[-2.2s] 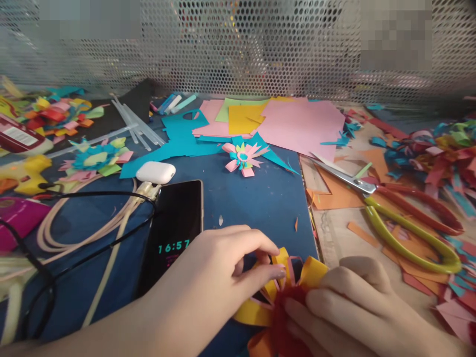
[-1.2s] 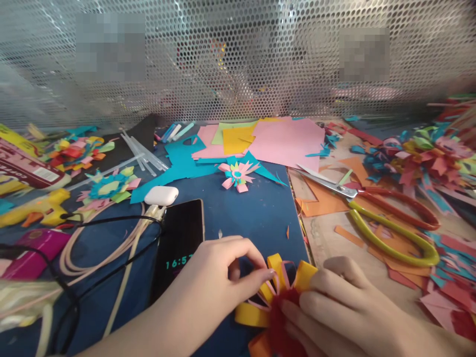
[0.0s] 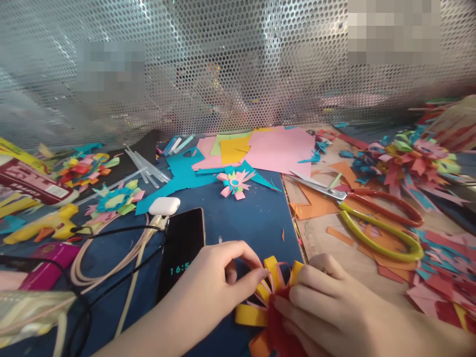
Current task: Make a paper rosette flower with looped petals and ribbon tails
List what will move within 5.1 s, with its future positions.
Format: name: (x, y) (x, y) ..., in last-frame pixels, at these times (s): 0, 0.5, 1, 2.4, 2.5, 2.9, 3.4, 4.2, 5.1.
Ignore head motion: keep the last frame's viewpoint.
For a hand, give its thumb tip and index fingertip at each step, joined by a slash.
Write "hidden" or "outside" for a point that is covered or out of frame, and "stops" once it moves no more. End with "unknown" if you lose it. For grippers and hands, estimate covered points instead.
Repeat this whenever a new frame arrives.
paper rosette with yellow loops and blue tails: (286, 313) (285, 315) (285, 317) (288, 326) (288, 324) (290, 327) (290, 327) outside (305, 338)
left hand: (262, 270)/(262, 277) (266, 273)/(264, 278) (262, 261)/(261, 270) (250, 301)/(242, 315) (247, 303)/(242, 315) outside outside/(228, 332) outside unknown
right hand: (293, 310)/(274, 309) (294, 314)/(282, 320) (298, 319)/(286, 326) outside outside unknown

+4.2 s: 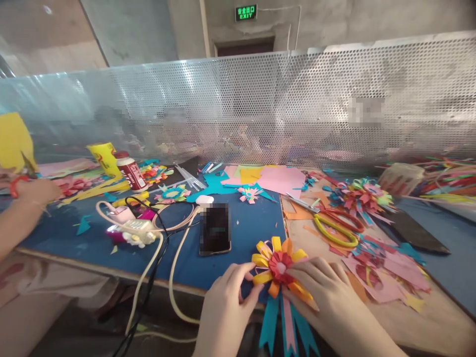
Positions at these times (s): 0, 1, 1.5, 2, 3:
paper rosette with yellow loops and blue tails: (280, 269) (280, 259) (286, 260) (297, 275) (297, 275)
yellow hot glue gun: (134, 199) hidden hidden hidden (292, 199)
right hand: (289, 288)/(286, 275) (276, 261)/(279, 263) (294, 258)/(288, 263) (324, 268)/(318, 274) (343, 253)/(306, 232)

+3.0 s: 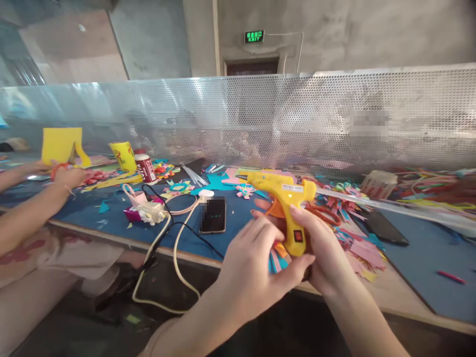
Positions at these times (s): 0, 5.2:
yellow hot glue gun: (281, 196) (307, 259)
left hand: (296, 248)/(284, 253) (241, 232)/(245, 237)
right hand: (291, 209)/(274, 203) (298, 258)/(307, 282)

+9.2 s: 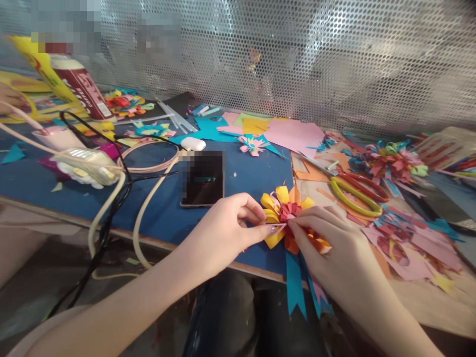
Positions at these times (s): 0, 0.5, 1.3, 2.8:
right hand: (295, 224)/(288, 231) (294, 224)/(289, 230) (294, 225)/(289, 230) (295, 238)/(281, 227)

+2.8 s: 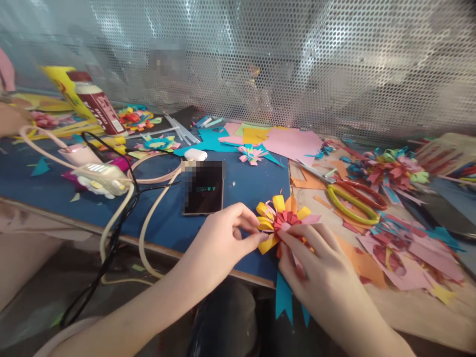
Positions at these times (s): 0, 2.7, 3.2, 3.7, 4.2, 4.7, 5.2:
paper rosette with yellow loops and blue tails: (286, 226) (289, 226) (290, 227) (296, 229) (310, 191) (311, 159) (318, 168)
thin pink paper loop: (266, 234) (271, 210) (274, 209) (283, 206) hidden hidden hidden
left hand: (265, 232)/(257, 230) (268, 202)/(269, 206) (281, 197)/(273, 202) (293, 197)/(285, 201) (316, 146)/(303, 150) (315, 151)/(298, 152) (311, 158)/(306, 162)

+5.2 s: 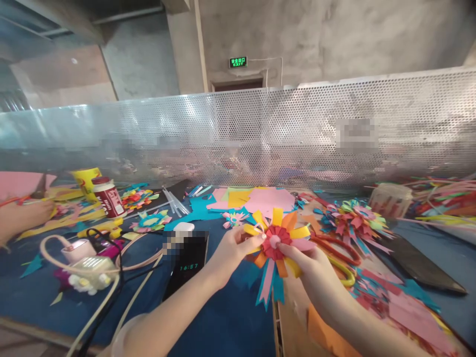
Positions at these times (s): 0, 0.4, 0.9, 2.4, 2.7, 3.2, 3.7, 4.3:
paper rosette with yellow loops and blue tails: (274, 242) (275, 241) (277, 252) (268, 250) (270, 250) (271, 249) (270, 250) (270, 245)
left hand: (266, 236)/(267, 236) (270, 243)/(270, 231) (266, 255)/(266, 251) (263, 237)/(263, 239) (262, 236)/(264, 239) (264, 235)/(267, 236) (265, 238)/(265, 240) (266, 242)/(262, 237)
right hand: (279, 242)/(276, 249) (278, 248)/(270, 247) (275, 254)/(270, 247) (271, 254)/(265, 252) (275, 251)/(273, 255) (275, 251)/(277, 257) (275, 251)/(269, 254) (296, 228)/(282, 236)

